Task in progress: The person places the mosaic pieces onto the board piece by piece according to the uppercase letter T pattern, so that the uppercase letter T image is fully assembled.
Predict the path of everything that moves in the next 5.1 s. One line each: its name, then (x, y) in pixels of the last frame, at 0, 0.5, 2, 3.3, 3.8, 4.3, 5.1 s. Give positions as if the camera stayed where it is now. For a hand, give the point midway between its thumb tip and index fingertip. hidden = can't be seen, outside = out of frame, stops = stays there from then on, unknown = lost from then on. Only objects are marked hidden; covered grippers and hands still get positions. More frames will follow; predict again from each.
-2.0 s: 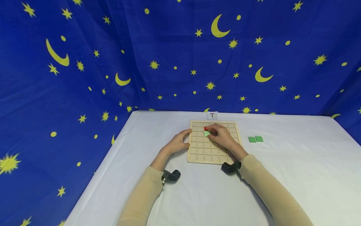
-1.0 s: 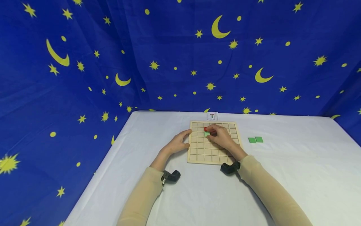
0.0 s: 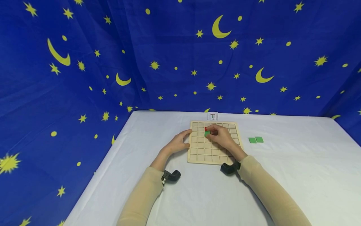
green square mosaic tile: (207, 133) (209, 129) (214, 134) stops
right hand: (205, 132) (208, 128) (213, 133) (219, 123) (253, 124) (261, 133) (262, 139)

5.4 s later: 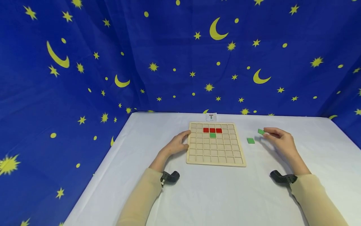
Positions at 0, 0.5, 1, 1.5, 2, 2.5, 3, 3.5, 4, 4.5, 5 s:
green square mosaic tile: (261, 132) (251, 125) (229, 127) (215, 129) (213, 136) (213, 140) stops
right hand: (263, 132) (253, 124) (230, 127) (216, 129) (214, 135) (214, 140) (213, 140) (213, 137) (224, 128) (249, 129) (256, 136)

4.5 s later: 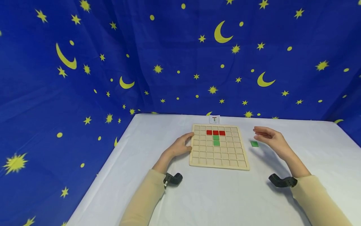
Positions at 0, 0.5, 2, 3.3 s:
green square mosaic tile: (254, 144) (254, 144) (258, 137) (216, 144)
right hand: (253, 132) (260, 139) (261, 136) (218, 144)

